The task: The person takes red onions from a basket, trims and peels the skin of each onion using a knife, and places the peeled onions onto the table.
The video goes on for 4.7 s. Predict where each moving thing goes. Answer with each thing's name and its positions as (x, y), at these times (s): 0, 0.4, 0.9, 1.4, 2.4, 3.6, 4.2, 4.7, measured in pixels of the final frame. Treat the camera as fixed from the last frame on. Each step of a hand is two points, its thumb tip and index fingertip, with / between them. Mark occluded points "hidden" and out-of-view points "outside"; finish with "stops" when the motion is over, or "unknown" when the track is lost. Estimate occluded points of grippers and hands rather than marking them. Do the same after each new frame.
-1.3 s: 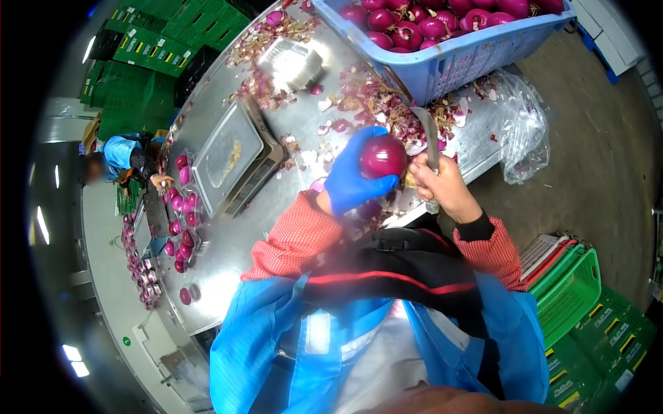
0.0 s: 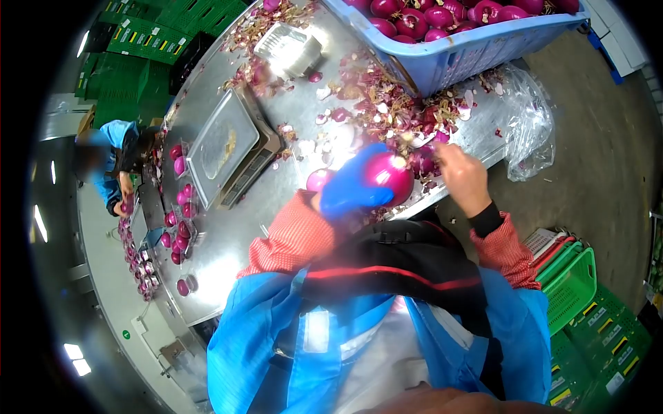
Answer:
dark red onion: (387, 178) (381, 151) (378, 150) (388, 185) (396, 153) (355, 158) (308, 160) (309, 162)
curved knife: (430, 151) (404, 158) (433, 152) (421, 156) (429, 148) (395, 166) (363, 144) (320, 142)
clear plastic tray: hidden hidden hidden hidden (326, 168) (326, 168) (315, 177) (318, 178)
left hand: (389, 197)/(387, 147) (397, 175)/(374, 128) (392, 175)/(377, 127) (379, 201)/(395, 159) (406, 175)/(392, 129) (360, 161)/(354, 139) (306, 194)/(293, 181) (306, 199)/(305, 186)
right hand: (445, 160)/(439, 149) (427, 164)/(427, 153) (444, 163)/(441, 145) (434, 162)/(427, 146) (414, 157)/(409, 142) (375, 195)/(374, 197) (359, 158)/(360, 145) (318, 160)/(325, 153)

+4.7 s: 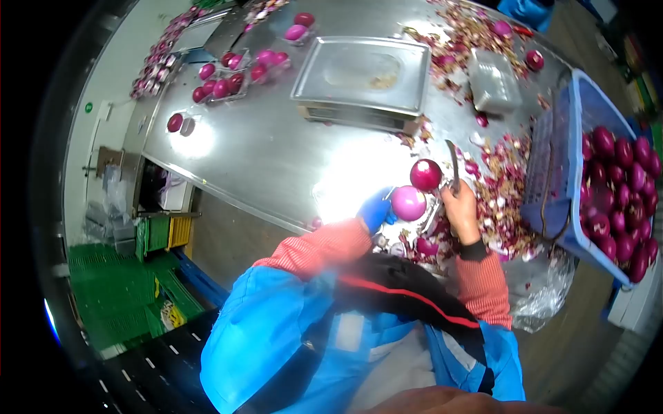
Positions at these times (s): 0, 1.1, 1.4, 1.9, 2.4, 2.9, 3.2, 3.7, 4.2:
dark red onion: (426, 175) (308, 39) (308, 39) hidden hidden hidden hidden hidden hidden
curved knife: (456, 178) (436, 178) (451, 194) (483, 230) (519, 259) (523, 265) (516, 277) (548, 265) (520, 259)
pale purple peeled onion: (408, 203) (295, 56) stops
clear plastic tray: (416, 191) (303, 50) (303, 50) hidden hidden hidden hidden hidden hidden
clear plastic tray: (344, 189) (344, 189) (349, 192) (450, 197) stops
red onion with dry roots: hidden hidden hidden hidden hidden (575, 146) (617, 182) (555, 238) (502, 254)
left hand: (396, 198)/(404, 186) (286, 76)/(285, 78) (332, 171)/(329, 166) (406, 158)/(409, 133) (579, 164)/(589, 160) (564, 158)/(576, 153) (613, 201)/(619, 180) (545, 266)/(560, 227) (491, 275)/(519, 236)
right hand: (442, 188)/(447, 187) (421, 186)/(422, 184) (439, 198)/(439, 199) (479, 232)/(485, 223) (514, 260)/(518, 251) (521, 264)/(521, 260) (515, 275)/(514, 271) (545, 278)/(562, 268) (517, 268)/(526, 260)

